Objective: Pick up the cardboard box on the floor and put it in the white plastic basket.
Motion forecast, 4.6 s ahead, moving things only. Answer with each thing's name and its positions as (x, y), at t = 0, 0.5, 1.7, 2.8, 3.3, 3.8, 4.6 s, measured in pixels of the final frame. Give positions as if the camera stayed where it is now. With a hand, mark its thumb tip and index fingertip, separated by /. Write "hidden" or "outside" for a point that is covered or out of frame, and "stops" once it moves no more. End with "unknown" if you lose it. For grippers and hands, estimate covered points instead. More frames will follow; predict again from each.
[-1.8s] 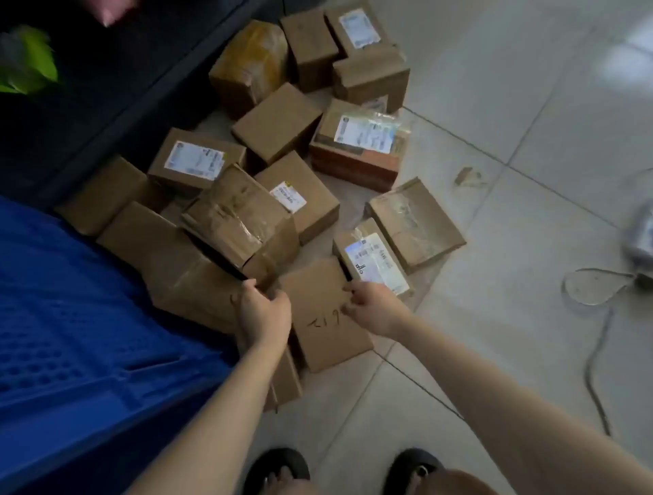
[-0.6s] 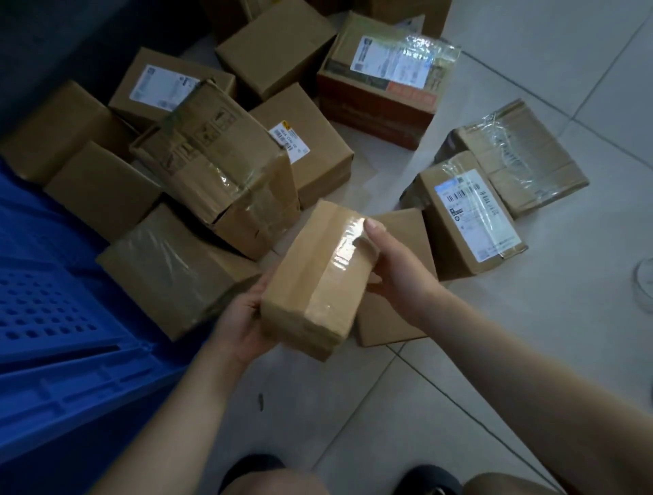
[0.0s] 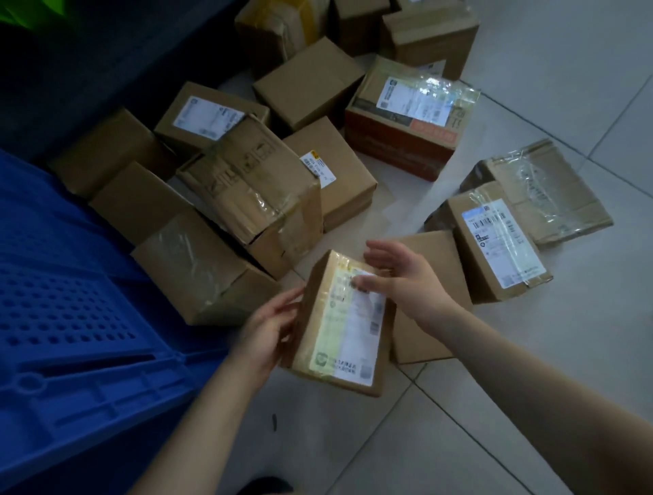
small cardboard box with green-white label: (342, 322) (334, 343) (369, 440) (386, 312) (398, 271) hidden hidden
worn printed cardboard box: (250, 194) (250, 194) (371, 283) hidden (366, 349) hidden hidden
left hand: (297, 305)/(312, 285) (333, 335)/(304, 314) (353, 310)/(304, 258) (362, 265)/(369, 282) (363, 238)/(375, 256) unknown
right hand: (352, 282)/(362, 241) (353, 297)/(375, 275) (437, 284)/(429, 281) (423, 273)/(408, 296) (440, 258)/(408, 264) unknown

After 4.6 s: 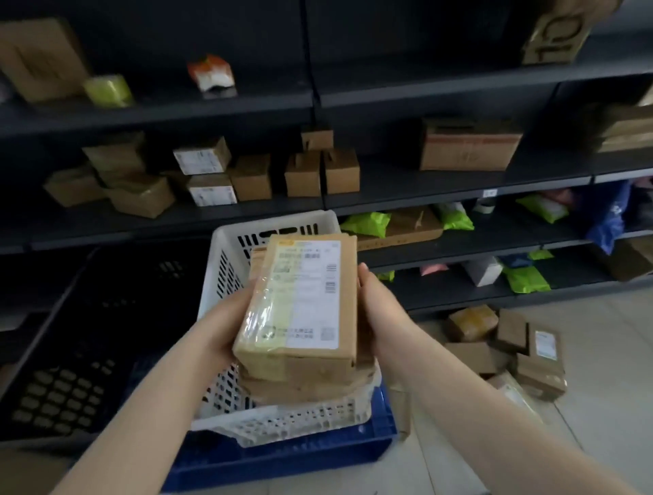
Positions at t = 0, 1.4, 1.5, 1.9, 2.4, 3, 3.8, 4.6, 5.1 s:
small cardboard box with green-white label: (301, 301) hidden hidden hidden hidden hidden hidden (295, 354) (295, 354)
worn printed cardboard box: (306, 386) hidden hidden hidden hidden hidden hidden (266, 308) (266, 308)
cardboard box with red sides: (511, 403) (511, 403) (511, 403) (510, 406) (471, 402) (474, 412) (460, 433) (543, 383) (349, 389)
creased cardboard box with clear tape: outside outside outside outside outside outside (495, 411) (559, 309) (335, 279)
small cardboard box marked 2614: (469, 403) (469, 403) (469, 403) (470, 404) (434, 382) stops
left hand: (271, 280)/(287, 300) (465, 366)/(463, 371) (460, 377)/(464, 381) (470, 399)/(453, 397) (468, 393)/(464, 378) (479, 412)/(472, 402) (480, 384)/(494, 397) (544, 255)/(558, 277) (348, 259)/(372, 272)
right hand: (355, 261)/(327, 283) (522, 405)/(524, 404) (510, 411)/(511, 407) (508, 402)/(534, 390) (485, 398)/(494, 412) (598, 494)/outside (520, 404)/(508, 408) unknown

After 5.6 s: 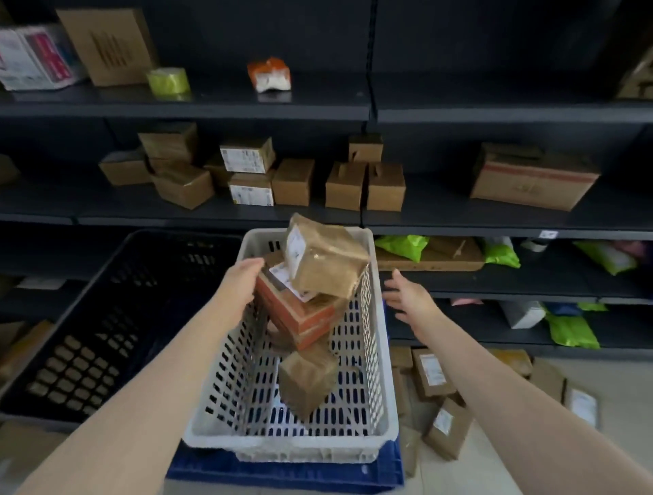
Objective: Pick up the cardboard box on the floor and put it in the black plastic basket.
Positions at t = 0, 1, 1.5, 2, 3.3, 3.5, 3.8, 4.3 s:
small cardboard box marked 2614: (449, 427) (449, 427) (458, 426) (490, 451) stops
cardboard box marked 2612: outside outside outside outside outside outside outside (488, 454)
left hand: (263, 258)/(264, 258) (539, 356)/(533, 355) (475, 452)/(450, 420) (476, 443)/(482, 440) (465, 443)/(452, 432) (447, 439)/(438, 442) outside (473, 420)/(468, 424)
right hand: (391, 270)/(383, 285) (651, 426)/(645, 422) (503, 473)/(501, 468) (509, 459)/(492, 455) outside outside outside (523, 444)/(514, 448)

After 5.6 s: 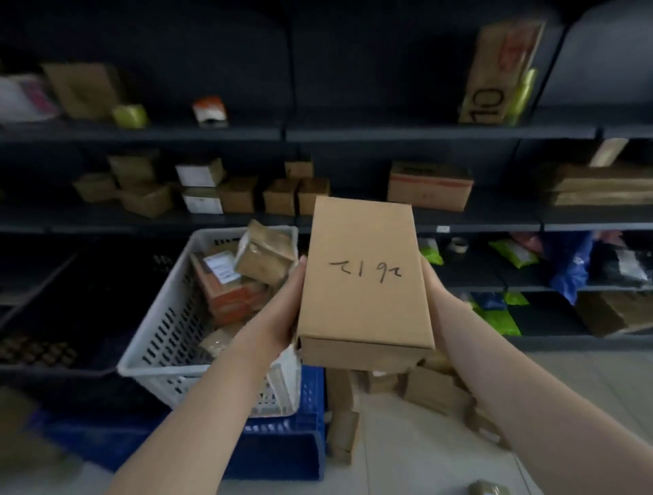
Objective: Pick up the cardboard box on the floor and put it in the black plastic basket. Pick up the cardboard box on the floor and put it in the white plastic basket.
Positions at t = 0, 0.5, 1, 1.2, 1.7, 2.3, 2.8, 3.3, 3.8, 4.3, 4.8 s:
taped cardboard box with white and yellow label: (343, 434) (343, 434) (343, 434) (343, 434) (343, 434) (343, 434) (343, 434) (343, 434) (348, 429) (409, 386) (421, 373)

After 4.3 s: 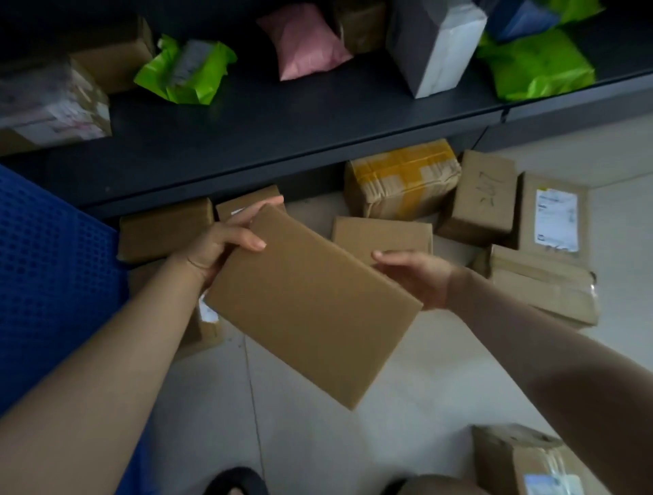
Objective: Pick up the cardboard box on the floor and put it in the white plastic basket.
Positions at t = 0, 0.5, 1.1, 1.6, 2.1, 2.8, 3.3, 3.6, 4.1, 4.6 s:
taped cardboard box with white and yellow label: (311, 304) (354, 243) (342, 237) (315, 257) (301, 312) (312, 348) (298, 357) stops
cardboard box with yellow tape: (401, 181) (401, 181) (401, 181) (401, 181) (401, 181) (401, 181) (402, 184) (406, 212) (406, 213) (317, 284)
left hand: (262, 254)/(291, 199) (306, 224)/(315, 195) (296, 226)/(322, 236) (273, 227)/(301, 235) (256, 258)/(279, 272) (288, 337)/(267, 318) (269, 284)/(271, 272) (311, 237)/(311, 223) (378, 232)/(357, 213) (256, 256)/(272, 265)
right hand: (367, 240)/(352, 269) (388, 235)/(372, 251) (385, 234)/(361, 239) (348, 255)/(355, 247) (347, 289)/(341, 276) (368, 308)/(352, 295) (366, 223)/(376, 199) (430, 259)/(428, 272) (407, 245)/(408, 240) (394, 290)/(380, 297)

